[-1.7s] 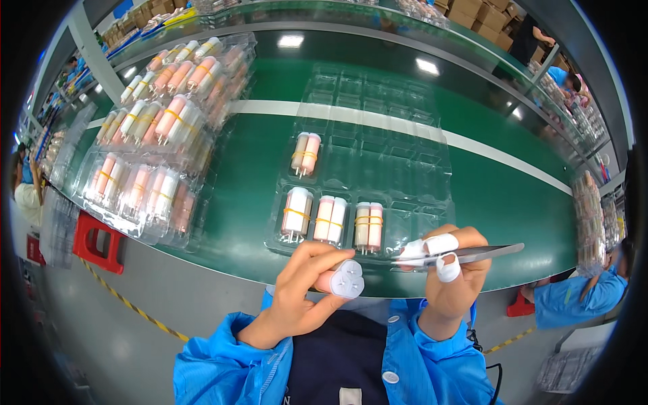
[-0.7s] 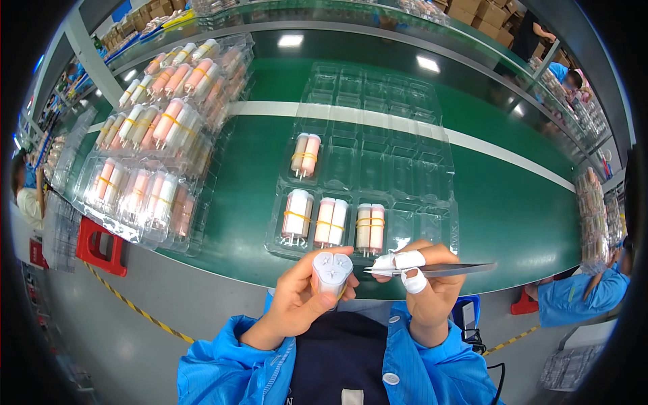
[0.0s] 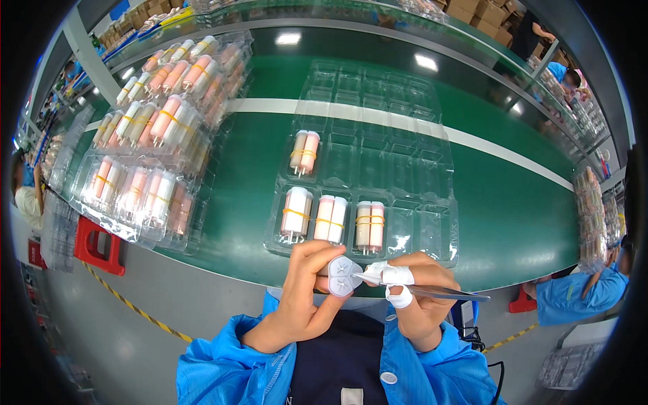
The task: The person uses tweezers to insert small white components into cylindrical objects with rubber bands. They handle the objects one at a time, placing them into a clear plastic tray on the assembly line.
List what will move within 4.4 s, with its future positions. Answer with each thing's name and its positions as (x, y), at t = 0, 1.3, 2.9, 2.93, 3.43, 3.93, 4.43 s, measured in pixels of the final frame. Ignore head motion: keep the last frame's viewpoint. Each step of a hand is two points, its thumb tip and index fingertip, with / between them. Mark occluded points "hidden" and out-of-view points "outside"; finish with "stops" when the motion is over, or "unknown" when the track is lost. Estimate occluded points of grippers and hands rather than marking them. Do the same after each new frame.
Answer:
metal tweezers: (421, 290) (442, 250) (491, 241) (489, 238) (482, 232) (499, 248) (490, 259)
rubber-banded bundle of pastel cylinders: (338, 277) (346, 285) hidden hidden (403, 224) stops
rubber-banded bundle of pastel cylinders: (105, 178) (105, 178) (105, 178) (105, 178) (101, 179) (84, 187) (332, 281)
left hand: (348, 292)/(338, 249) (342, 288)/(348, 257) (439, 243)/(422, 205) (439, 243)/(425, 205) (116, 178)/(96, 165) (98, 186)/(76, 174) (345, 300)/(327, 259)
right hand: (381, 290)/(387, 273) (417, 250)/(412, 245) (478, 225)/(477, 220) (477, 224)/(476, 220) (470, 221)/(472, 214) (480, 233)/(485, 229) (473, 249)/(473, 240)

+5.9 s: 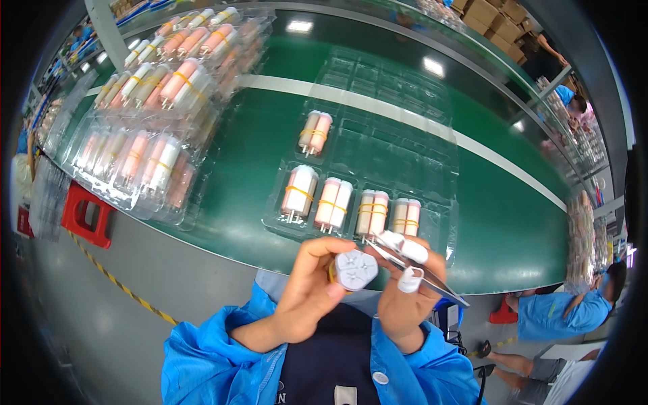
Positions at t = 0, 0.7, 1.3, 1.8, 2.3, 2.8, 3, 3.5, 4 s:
metal tweezers: (417, 271) (406, 265) (401, 265) (404, 264) (401, 267) (398, 267) (398, 267) (397, 271) (395, 274)
rubber-banded bundle of pastel cylinders: (352, 270) (366, 279) (361, 279) (365, 276) (362, 279) stops
left hand: (344, 287)/(348, 250) (367, 300)/(364, 280) (350, 290)/(358, 278) (340, 280)/(347, 270) (346, 286)/(347, 276) (342, 279)/(345, 273) (341, 283)/(344, 274) (343, 288)/(344, 281) (349, 296)/(347, 287)
right hand: (409, 274)/(407, 243) (392, 260)/(393, 232) (383, 257)/(382, 232) (388, 259)/(388, 233) (387, 262)/(386, 233) (384, 263)/(382, 236) (379, 260)/(382, 235) (380, 265)/(381, 239) (372, 262)/(380, 239)

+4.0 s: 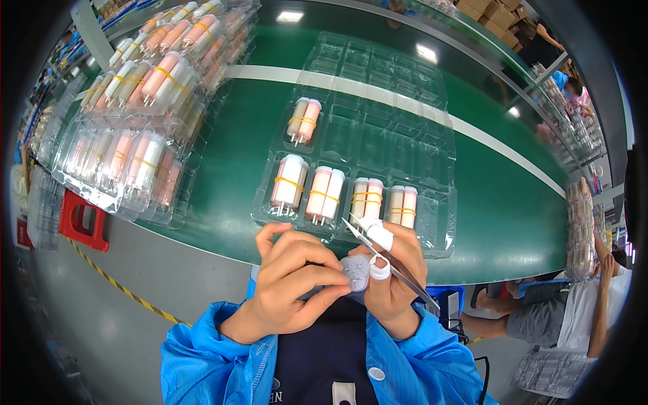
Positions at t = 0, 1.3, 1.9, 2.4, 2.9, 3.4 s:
metal tweezers: (392, 266) (380, 280) (383, 279) (387, 272) (392, 262) (401, 248)
left hand: (345, 291)/(342, 282) (348, 291)/(344, 281) (345, 290)/(345, 279) (343, 280)/(341, 270) (343, 278)/(344, 278) (365, 293)/(358, 248)
right hand: (367, 254)/(374, 230) (349, 264)/(371, 254) (348, 259)/(371, 245) (365, 263)/(376, 234) (368, 245)/(380, 224) (395, 249)/(385, 228)

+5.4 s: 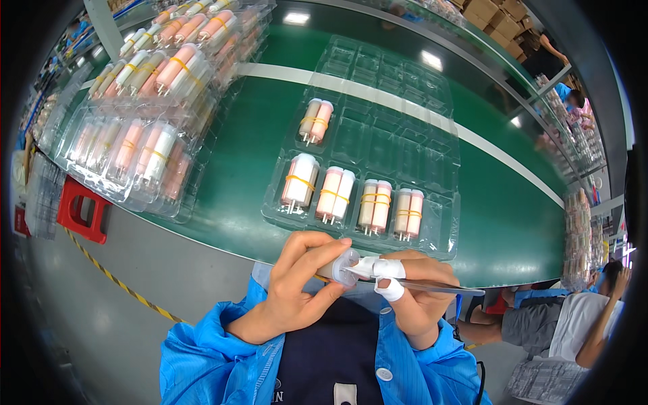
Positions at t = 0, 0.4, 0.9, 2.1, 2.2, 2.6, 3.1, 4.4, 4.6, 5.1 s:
metal tweezers: (415, 285) (414, 283) (413, 282) (414, 281) (414, 280) (419, 269) (418, 277) (419, 275) (420, 274) (414, 273)
right hand: (373, 283)/(377, 265) (374, 282)/(378, 262) (374, 281)/(377, 263) (373, 276)/(376, 262) (372, 276)/(374, 262) (388, 269)/(384, 255) (380, 277)/(384, 257) (379, 274)/(384, 255) (379, 271)/(384, 253) (373, 270)/(375, 255)

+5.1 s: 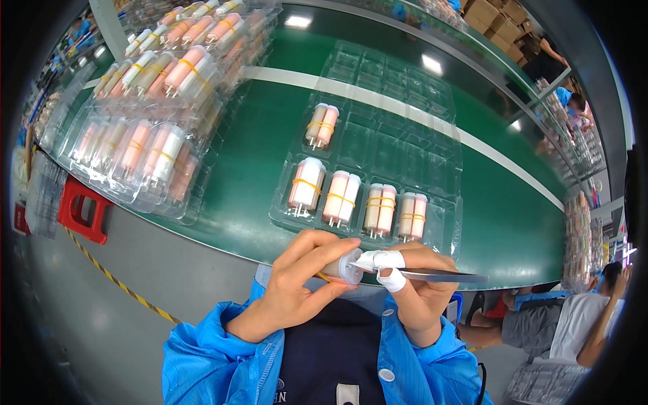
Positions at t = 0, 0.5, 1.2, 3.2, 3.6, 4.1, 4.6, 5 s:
metal tweezers: (419, 274) (419, 247) (420, 288) (419, 274) (419, 274) (417, 254) (433, 270) (430, 271)
rubber-banded bundle of pastel cylinders: (342, 264) (341, 271) (328, 272) (337, 266) (338, 266) (338, 269) (337, 263) (335, 261)
left hand: (351, 285)/(354, 242) (345, 285)/(356, 248) (350, 284)/(341, 243) (332, 275)/(351, 238) (332, 277)/(353, 238) (327, 274)/(357, 249) (351, 284)/(351, 239) (352, 285)/(351, 236)
right hand: (379, 272)/(382, 257) (380, 261)/(374, 254) (377, 286)/(383, 267) (377, 272)/(380, 256) (378, 269)/(381, 255) (378, 267)/(372, 256) (398, 278)/(399, 258) (393, 279)/(394, 257)

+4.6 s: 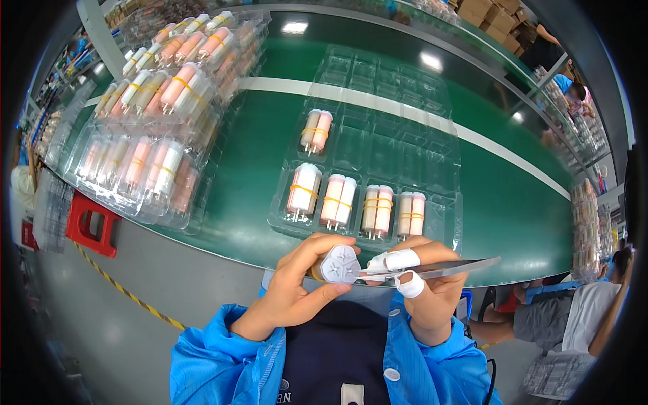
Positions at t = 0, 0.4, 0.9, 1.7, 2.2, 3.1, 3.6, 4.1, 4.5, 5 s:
metal tweezers: (429, 269) (426, 270) (422, 268) (416, 277) (414, 276) (414, 265) (422, 257) (423, 269) (420, 274) (423, 281)
left hand: (350, 286)/(349, 241) (351, 287)/(348, 239) (349, 289)/(342, 244) (340, 271)/(333, 248) (340, 270)/(334, 248) (334, 273)/(344, 249) (346, 280)/(336, 240) (320, 275)/(342, 233) (302, 267)/(348, 238) (346, 286)/(336, 238)
right hand: (394, 278)/(394, 258) (389, 279)/(389, 257) (386, 277)/(385, 257) (374, 277)/(376, 259) (372, 276)/(376, 258) (368, 268)/(365, 258) (388, 260)/(385, 246) (387, 272)/(388, 253) (384, 279)/(385, 258) (383, 279)/(387, 260)

